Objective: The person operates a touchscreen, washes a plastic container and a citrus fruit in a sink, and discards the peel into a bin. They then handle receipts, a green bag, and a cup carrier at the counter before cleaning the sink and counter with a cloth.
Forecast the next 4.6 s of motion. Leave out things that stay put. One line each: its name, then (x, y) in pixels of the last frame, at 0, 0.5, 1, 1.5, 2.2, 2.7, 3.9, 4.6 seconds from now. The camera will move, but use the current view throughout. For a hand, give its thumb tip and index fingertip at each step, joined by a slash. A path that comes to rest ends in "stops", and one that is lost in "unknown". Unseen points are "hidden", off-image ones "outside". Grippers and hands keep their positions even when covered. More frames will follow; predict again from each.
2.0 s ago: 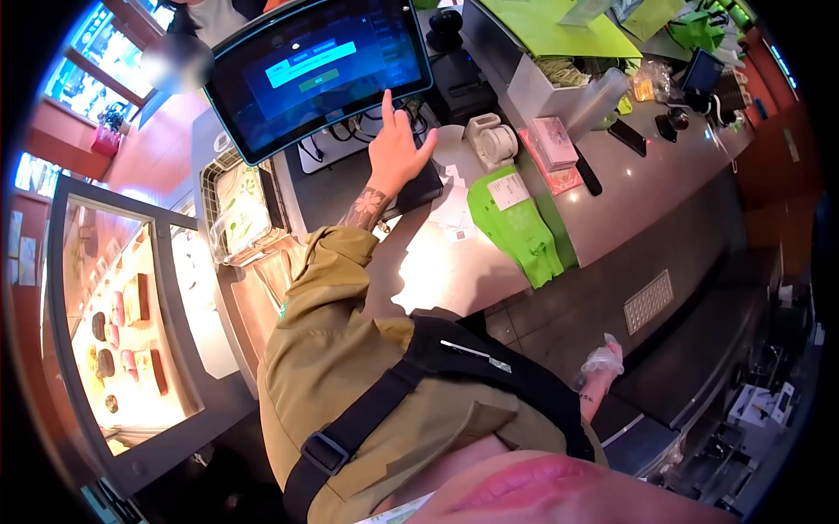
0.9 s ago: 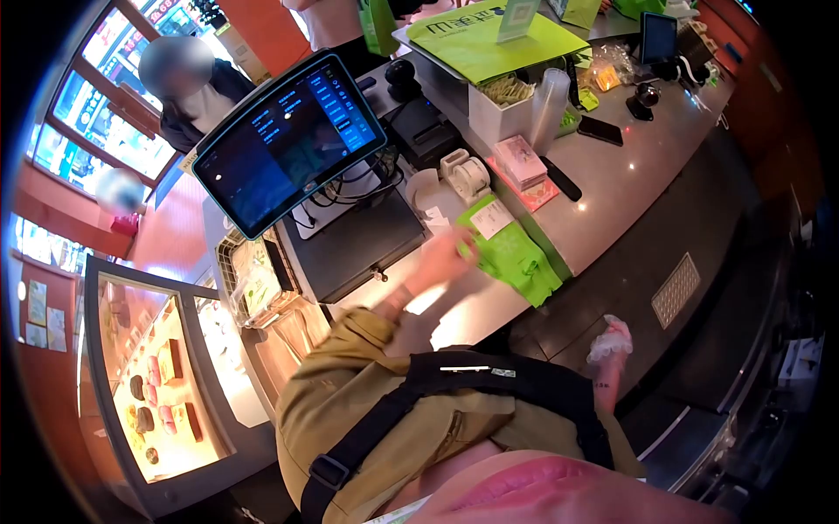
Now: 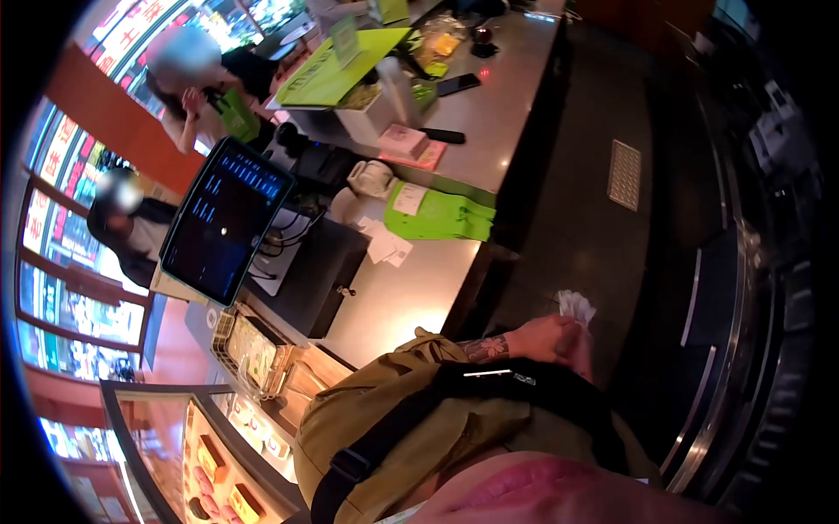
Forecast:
clear disposable plastic glove: (574, 308) (662, 394) (666, 414) (688, 384) (638, 325) (623, 293) (679, 116) (722, 111)
clear rectangular plastic container: hidden hidden hidden hidden outside outside (755, 171) (755, 175)
left hand: (565, 361)/(578, 326) (653, 420)/(663, 404) (667, 412)/(670, 409) (688, 369)/(686, 375) (640, 322)/(638, 324) (620, 288)/(621, 291) (676, 115)/(677, 117) (722, 108)/(719, 108)
right hand: (574, 321)/(566, 314) (648, 390)/(646, 383) (672, 408)/(668, 400) (695, 465)/(696, 456) outside outside (756, 194)/(754, 194) (741, 170)/(740, 171)

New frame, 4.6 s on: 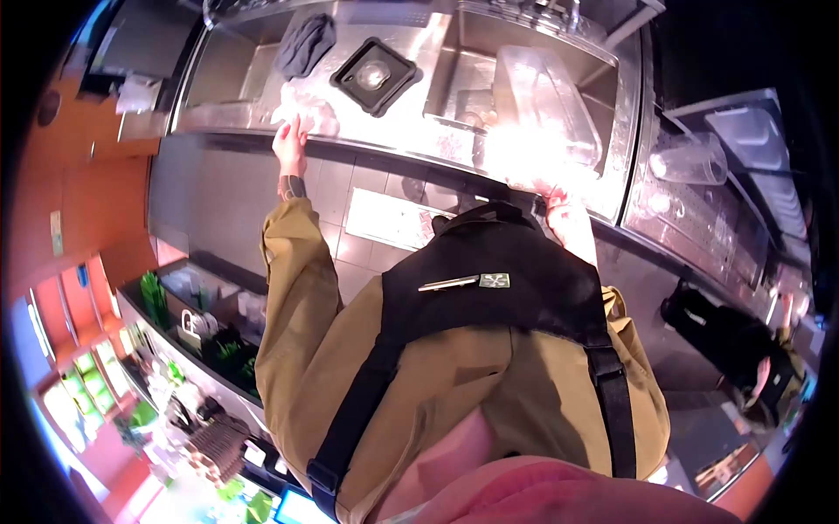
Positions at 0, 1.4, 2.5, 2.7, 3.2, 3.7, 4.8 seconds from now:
clear rectangular plastic container: (543, 115) (568, 125) (555, 110) (554, 108) (548, 107) (547, 94) (535, 55)
left hand: (297, 118)/(298, 121) (580, 14)/(578, 31) (575, 76)/(565, 76) (579, 72)/(565, 66) (590, 74)/(571, 62) (537, 41)/(533, 41) (507, 66)/(546, 60)
right hand: (554, 199)/(547, 193) (583, 178)/(593, 173) (578, 169)/(586, 163) (579, 156)/(585, 151) (577, 147)/(587, 143) (608, 140)/(609, 135) (562, 88)/(557, 98)

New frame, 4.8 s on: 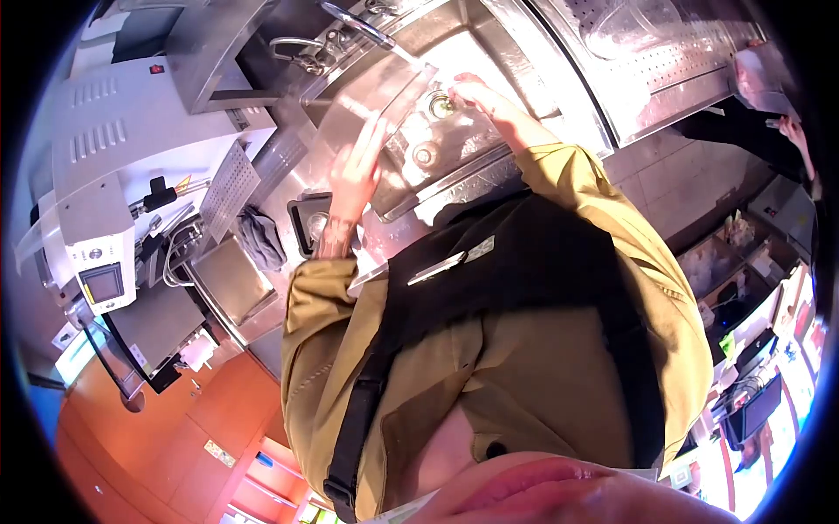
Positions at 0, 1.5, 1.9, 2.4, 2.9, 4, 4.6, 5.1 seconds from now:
clear rectangular plastic container: (380, 105) (453, 79) (459, 85) (399, 122) (416, 106) (419, 114) (463, 146) (393, 168)
left hand: (371, 160)/(385, 124) (403, 100)/(409, 92) (385, 46)/(387, 45) (330, 113)/(321, 102) (338, 112)/(338, 112) (373, 93)/(375, 78) (421, 118)/(419, 96) (380, 221)/(376, 224)
right hand: (438, 87)/(445, 96) (516, 89)/(536, 61) (518, 115)/(541, 78) (483, 103)/(494, 72) (491, 109)/(501, 78) (475, 143)/(482, 106) (477, 154)/(492, 112) (421, 172)/(433, 118)

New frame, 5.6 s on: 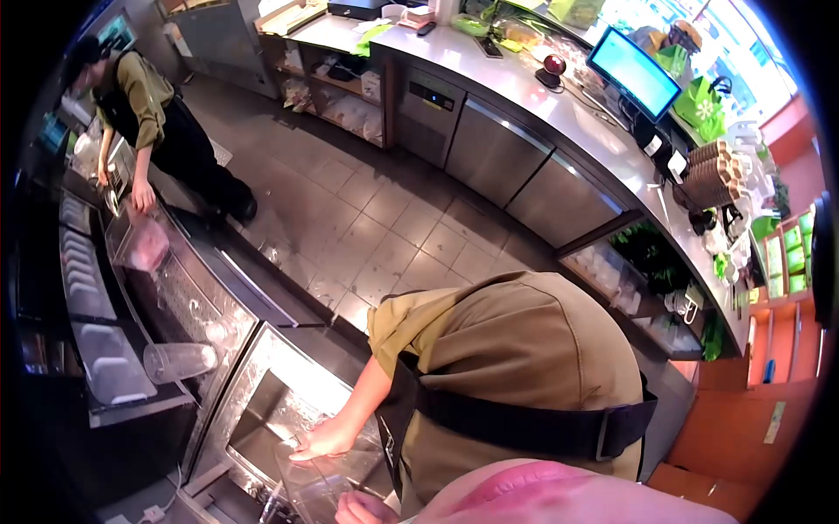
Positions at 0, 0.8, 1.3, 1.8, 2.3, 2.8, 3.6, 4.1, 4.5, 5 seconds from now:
clear disposable plastic glove: hidden hidden hidden hidden hidden hidden hidden hidden (662, 502) (690, 500)
clear rectangular plastic container: (328, 482) (356, 281) (352, 265) (317, 323) (286, 312) (367, 455) (682, 390) (697, 456) (710, 443) (727, 458)
left hand: (365, 495)/(349, 494) (338, 283)/(305, 281) (318, 345)/(313, 347) (279, 505)/(271, 503) (293, 502)/(284, 497) (434, 462)/(425, 477) (696, 346)/(689, 353) (716, 425)/(705, 431) (717, 420)/(712, 419) (735, 443)/(730, 445)
right hand: (328, 458)/(291, 457) (329, 278)/(331, 271) (387, 207)/(375, 206) (343, 260)/(327, 258) (324, 268)/(309, 260) (312, 389)/(303, 395) (580, 483)/(568, 490) outside (664, 504)/(659, 510) (689, 505)/(688, 503)

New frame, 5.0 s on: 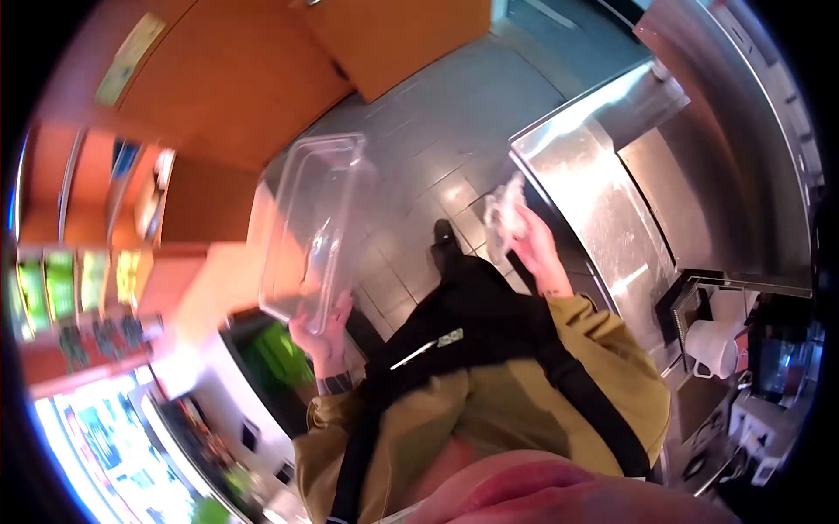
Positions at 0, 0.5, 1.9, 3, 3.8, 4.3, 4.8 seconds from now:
clear disposable plastic glove: (505, 214) (549, 53) (722, 164) (789, 289) (815, 309) (819, 271) (806, 232)
clear rectangular plastic container: (315, 229) outside (756, 72) hidden hidden hidden hidden
left hand: (303, 313)/(310, 291) (341, 8)/(350, 16) (730, 36)/(732, 46) unknown
right hand: (521, 208)/(509, 203) (560, 54)/(555, 53) (721, 164)/(720, 169) (791, 292)/(789, 294) (815, 310)/(814, 311) (819, 273)/(820, 272) (807, 235)/(806, 230)

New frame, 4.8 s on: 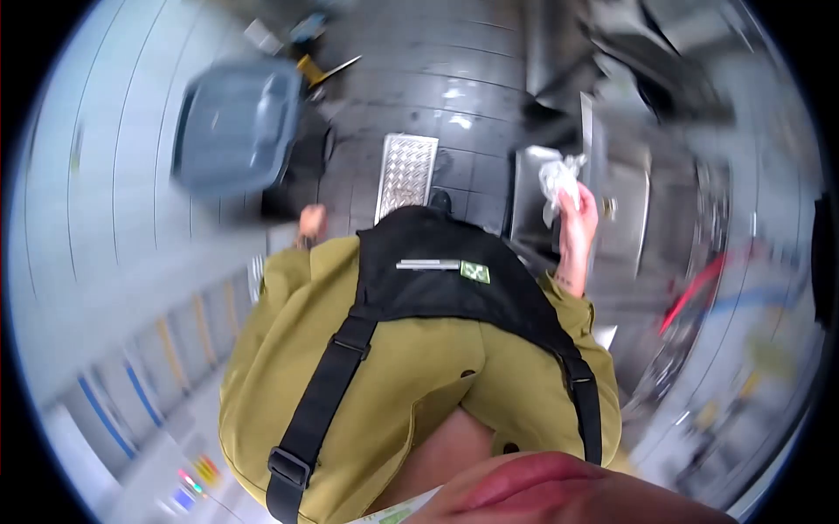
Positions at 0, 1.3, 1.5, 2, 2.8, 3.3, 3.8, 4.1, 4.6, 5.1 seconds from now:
bunch of citrus scraps: (558, 255) (558, 255) (558, 255) (435, 319) (421, 306) (428, 313) (432, 327) (426, 323) (395, 380) (175, 33)
orange peel piece: (550, 284) (550, 284) (550, 284) (550, 284) (430, 335) (430, 338) (425, 333) (429, 350) (439, 388) (206, 72)
left hand: (320, 208)/(323, 210) (163, 269)/(168, 247) (167, 318)/(171, 314) (423, 317)/(437, 319) (409, 308)/(426, 308) (416, 316)/(428, 319) (427, 328)/(438, 331) (425, 325)/(431, 324) (392, 397)/(432, 380) (172, 28)/(184, 20)
right hand: (557, 196)/(568, 185) (254, 189)/(253, 187) (215, 276)/(216, 280) (403, 384)/(408, 380) (428, 336)/(426, 332) (423, 341)/(431, 341) (420, 337)/(422, 338) (429, 336)/(429, 336) (431, 382)/(429, 384) (200, 86)/(203, 89)

